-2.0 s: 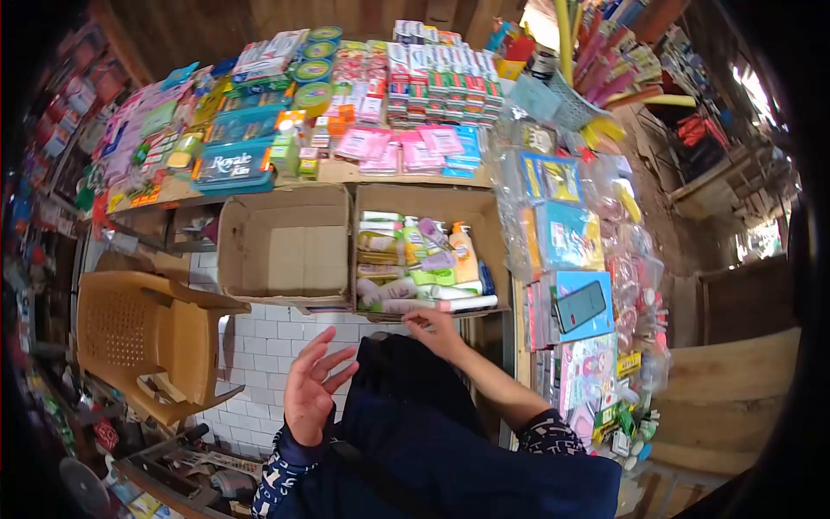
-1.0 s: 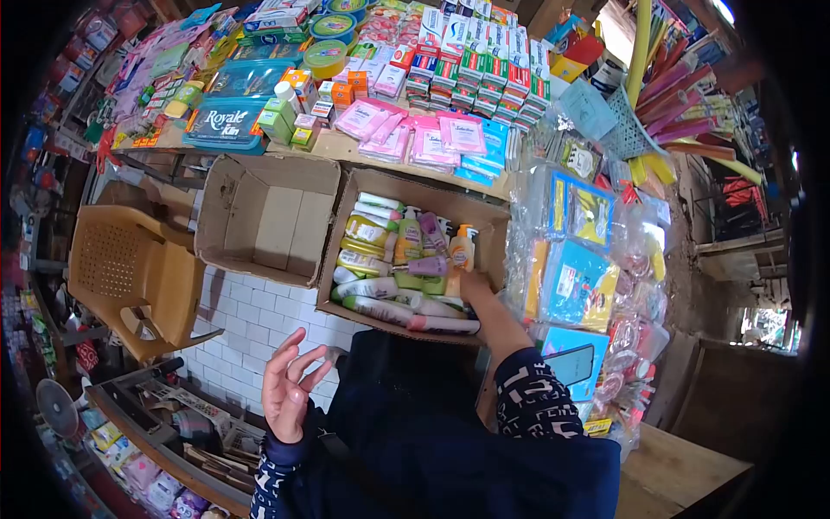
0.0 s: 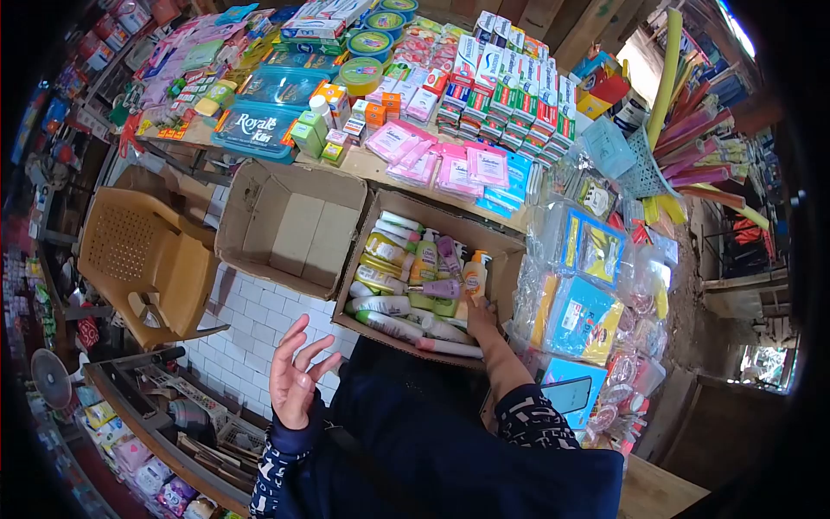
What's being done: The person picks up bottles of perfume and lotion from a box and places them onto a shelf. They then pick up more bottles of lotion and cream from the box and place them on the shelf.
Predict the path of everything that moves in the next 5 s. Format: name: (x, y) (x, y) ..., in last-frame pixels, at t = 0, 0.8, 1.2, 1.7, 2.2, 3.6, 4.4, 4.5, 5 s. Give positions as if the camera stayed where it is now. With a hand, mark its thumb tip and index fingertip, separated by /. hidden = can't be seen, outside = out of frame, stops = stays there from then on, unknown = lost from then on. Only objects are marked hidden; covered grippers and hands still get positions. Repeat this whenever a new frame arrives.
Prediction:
blue spray bottle: hidden (403, 338) (361, 363) (274, 393) (164, 493) hidden hidden hidden hidden
purple perfume bottle: (441, 288) (441, 288) (417, 296) (368, 311) (148, 475) outside outside outside outside
right hand: (473, 321)/(468, 299) (419, 340)/(407, 288) (427, 297)/(425, 275) (378, 305)/(361, 283) (143, 469)/(125, 456) unknown

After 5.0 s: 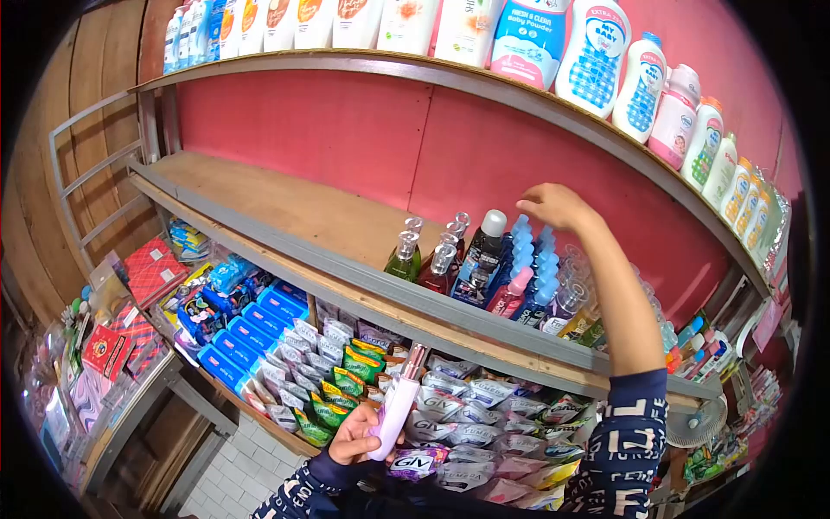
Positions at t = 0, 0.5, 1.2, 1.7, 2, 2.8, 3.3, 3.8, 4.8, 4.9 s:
purple perfume bottle: (396, 409) (421, 412) (311, 198) (339, 236) (337, 235) (254, 250) hidden hidden hidden hidden
left hand: (374, 442)/(373, 423) (421, 453)/(408, 441) (274, 404)/(257, 355) (186, 338)/(188, 310) (189, 332)/(204, 309) (194, 491)/(225, 496) unknown
right hand: (520, 206)/(525, 203) (457, 384)/(447, 343) (356, 177)/(362, 160) (358, 218)/(366, 207) (358, 217)/(366, 206) outside unknown

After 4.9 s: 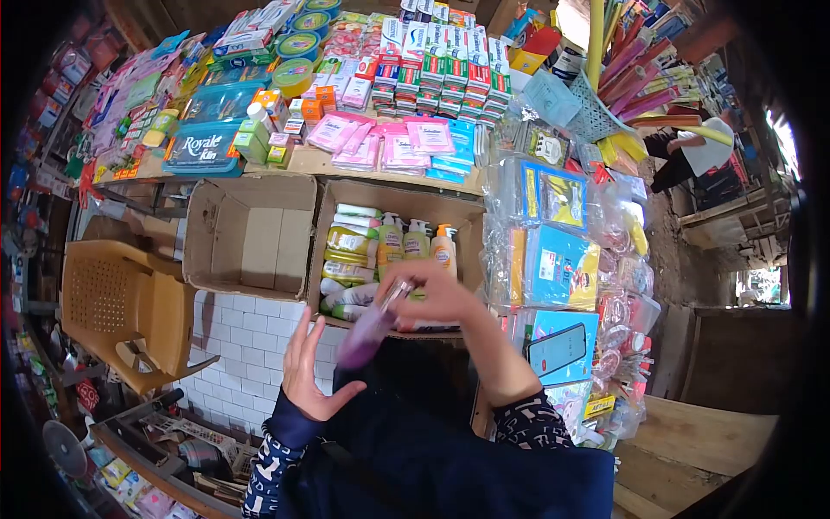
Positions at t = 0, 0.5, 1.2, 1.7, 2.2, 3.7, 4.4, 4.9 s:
purple perfume bottle: (371, 328) (330, 356) (321, 359) (313, 376) (305, 380) (305, 374) (306, 378) (281, 398)
white tube with pink cap: (430, 324) (430, 324) (407, 324) (407, 326) (404, 326) (417, 324) (417, 324) hidden
left hand: (359, 382)/(324, 325) (346, 388)/(339, 357) (344, 391)/(333, 356) (339, 404)/(327, 371) (332, 408)/(319, 376) (331, 403)/(320, 374) (333, 407)/(319, 376) (311, 420)/(295, 392)
right hand: (393, 305)/(383, 294) (407, 311)/(399, 292) (417, 331)/(402, 318) (411, 331)/(402, 318) (412, 332)/(403, 317) (415, 317)/(411, 310) (377, 262)/(380, 252) (360, 266)/(368, 263)

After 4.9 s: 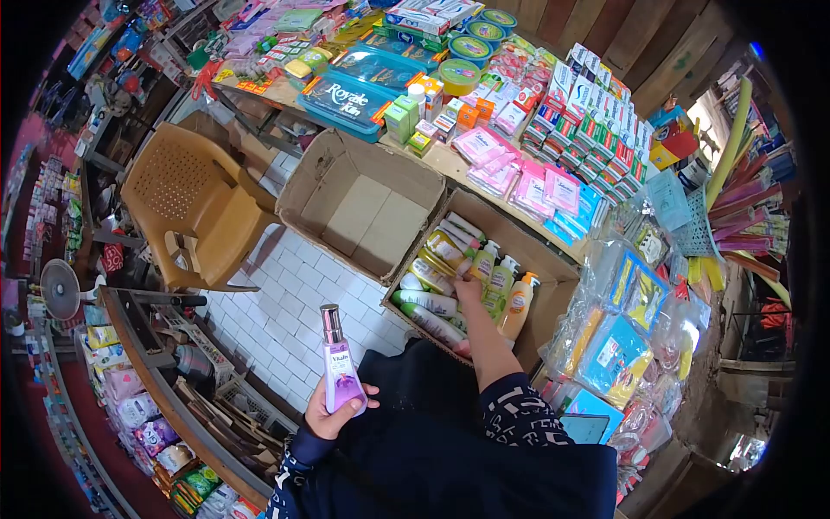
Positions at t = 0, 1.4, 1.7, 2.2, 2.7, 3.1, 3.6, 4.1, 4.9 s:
purple perfume bottle: (341, 368) (348, 370) (344, 373) (286, 399) (153, 478) hidden hidden hidden hidden
yellow Citra lotion bottle: (440, 265) (440, 265) (440, 267) (251, 411) (137, 485) outside outside stops
left hand: (358, 401)/(352, 368) (365, 405)/(361, 372) (358, 408)/(356, 375) (283, 449)/(279, 402) (170, 487)/(148, 473) (159, 518)/outside outside outside outside
right hand: (446, 277)/(454, 277) (442, 279)/(451, 264) (447, 279)/(454, 264) (265, 393)/(261, 375) (114, 486)/(111, 483) unknown

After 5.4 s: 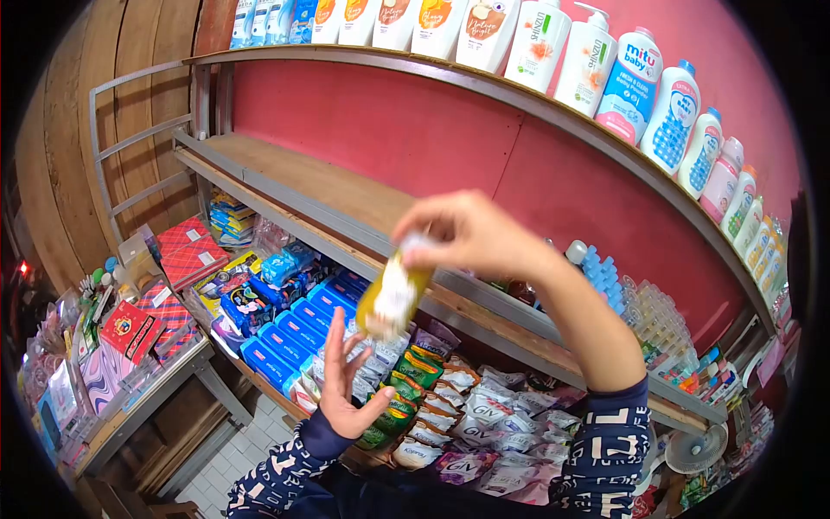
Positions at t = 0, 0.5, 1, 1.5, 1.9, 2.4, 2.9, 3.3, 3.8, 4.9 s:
yellow Citra lotion bottle: (396, 291) (429, 240) (432, 239) (426, 232) stops
left hand: (389, 390)/(337, 320) (348, 402)/(308, 351) (352, 394)/(334, 351) (338, 371)/(336, 332) (289, 364)/(312, 339) (206, 471)/(240, 491) (99, 488)/(112, 513) unknown
right hand: (412, 262)/(403, 244) (429, 231)/(429, 216) (431, 229)/(431, 215) (422, 229)/(423, 205) (409, 278)/(431, 255) unknown

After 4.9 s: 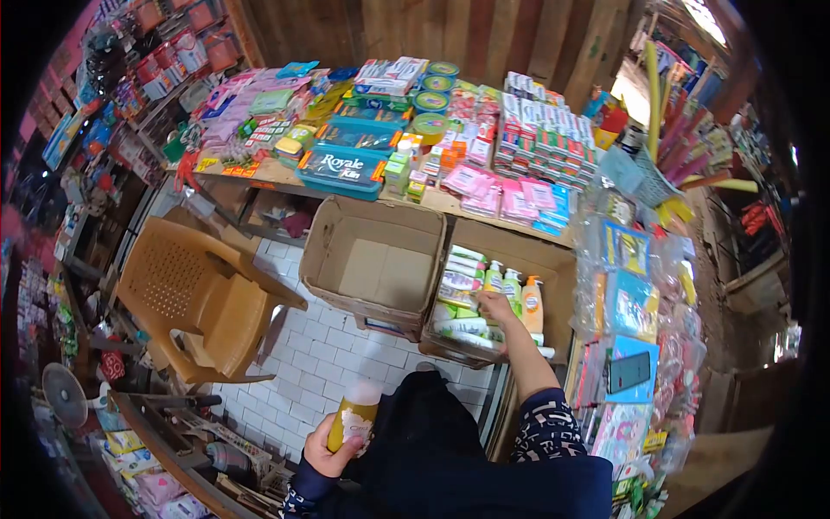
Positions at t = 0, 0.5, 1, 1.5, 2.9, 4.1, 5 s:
yellow Citra lotion bottle: (353, 420) (365, 374) (428, 322) (299, 425) hidden hidden hidden
yellow Citra lotion bottle: (458, 297) (461, 291) (496, 258) (318, 374) hidden hidden hidden
left hand: (359, 436)/(354, 418) (377, 392)/(368, 371) (434, 354)/(423, 313) (315, 461)/(310, 404) unknown
right hand: (475, 296)/(474, 298) (469, 295)/(476, 281) (514, 218)/(527, 230) (266, 374)/(296, 343) unknown

